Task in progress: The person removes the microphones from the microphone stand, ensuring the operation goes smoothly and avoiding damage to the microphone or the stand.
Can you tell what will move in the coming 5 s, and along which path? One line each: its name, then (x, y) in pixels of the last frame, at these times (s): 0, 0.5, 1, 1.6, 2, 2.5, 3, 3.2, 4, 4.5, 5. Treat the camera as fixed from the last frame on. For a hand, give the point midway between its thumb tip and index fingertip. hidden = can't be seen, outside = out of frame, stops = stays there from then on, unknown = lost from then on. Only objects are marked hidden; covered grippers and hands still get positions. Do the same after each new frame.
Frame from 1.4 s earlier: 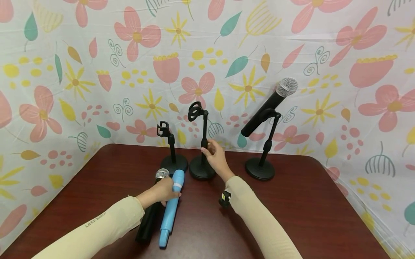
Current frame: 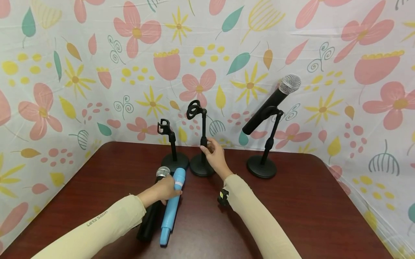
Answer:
left hand: (183, 185) (182, 174) (187, 147) (194, 110) (207, 102) (208, 103) (209, 103) (208, 104) (209, 107) stops

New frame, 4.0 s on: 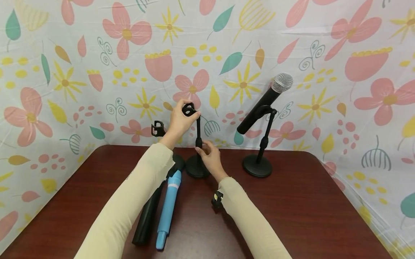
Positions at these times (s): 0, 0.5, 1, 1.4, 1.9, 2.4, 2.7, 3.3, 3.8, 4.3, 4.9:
left hand: (203, 107) (204, 108) (204, 108) (204, 109) (204, 109) (204, 110) (204, 117) (204, 127) stops
right hand: (203, 145) (203, 145) (203, 145) (203, 145) (203, 145) (203, 145) (203, 145) (203, 145) (203, 145) (204, 145) (220, 142)

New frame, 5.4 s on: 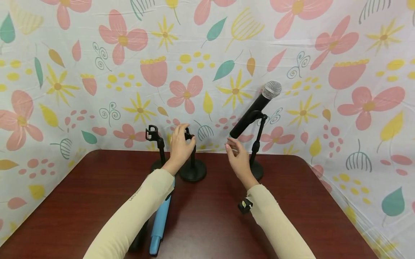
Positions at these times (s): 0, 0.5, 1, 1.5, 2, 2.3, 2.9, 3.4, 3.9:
black microphone stand with ring clip: (255, 146) (255, 146) (255, 146) (255, 146) (257, 145) (257, 145) (255, 146) (247, 145) (237, 145)
black microphone with silver head: (255, 109) (255, 109) (255, 109) (255, 109) (255, 109) (255, 109) (253, 109) (243, 107) (230, 107)
left hand: (199, 130) (205, 129) (212, 129) (227, 125) (243, 116) (251, 114) (254, 113) (246, 109) (235, 106)
right hand: (233, 142) (251, 137) (266, 137) (265, 139) (263, 143) (263, 144) (261, 145) (252, 143) (243, 144)

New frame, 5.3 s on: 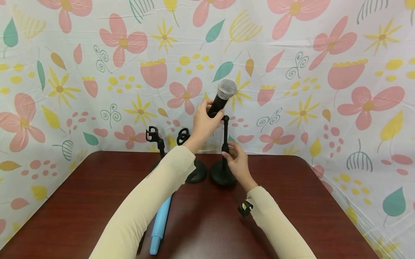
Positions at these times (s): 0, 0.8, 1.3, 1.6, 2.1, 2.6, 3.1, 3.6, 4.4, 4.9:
black microphone with silver head: (215, 110) (215, 109) (215, 110) (216, 108) (213, 107) (210, 106) (210, 107) (205, 100) (193, 114) (195, 132)
left hand: (226, 107) (226, 108) (226, 107) (226, 106) (225, 105) (221, 103) (220, 103) (213, 90) (200, 104) (203, 122)

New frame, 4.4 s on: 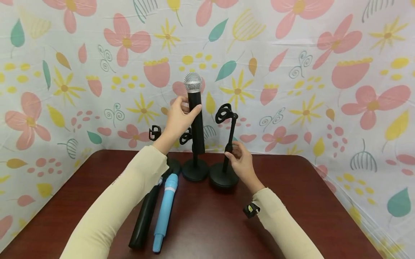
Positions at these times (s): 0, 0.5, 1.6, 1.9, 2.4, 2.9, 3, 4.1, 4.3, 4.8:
black microphone with silver head: (196, 114) (198, 131) (198, 169) (196, 175) (193, 185) (192, 195) (192, 197) (189, 215) stops
left hand: (203, 103) (205, 122) (206, 155) (203, 160) (200, 170) (200, 179) (200, 181) (200, 198) stops

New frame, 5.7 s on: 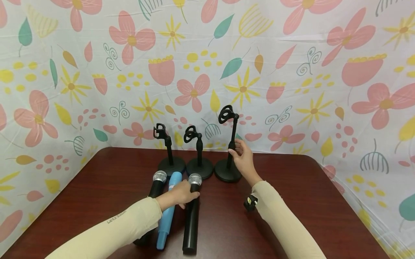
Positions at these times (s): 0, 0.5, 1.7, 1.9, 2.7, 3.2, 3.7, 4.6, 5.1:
left hand: (201, 189) (202, 172) (230, 110) (236, 107) (242, 109) (241, 110) (241, 116) (240, 127) (239, 131)

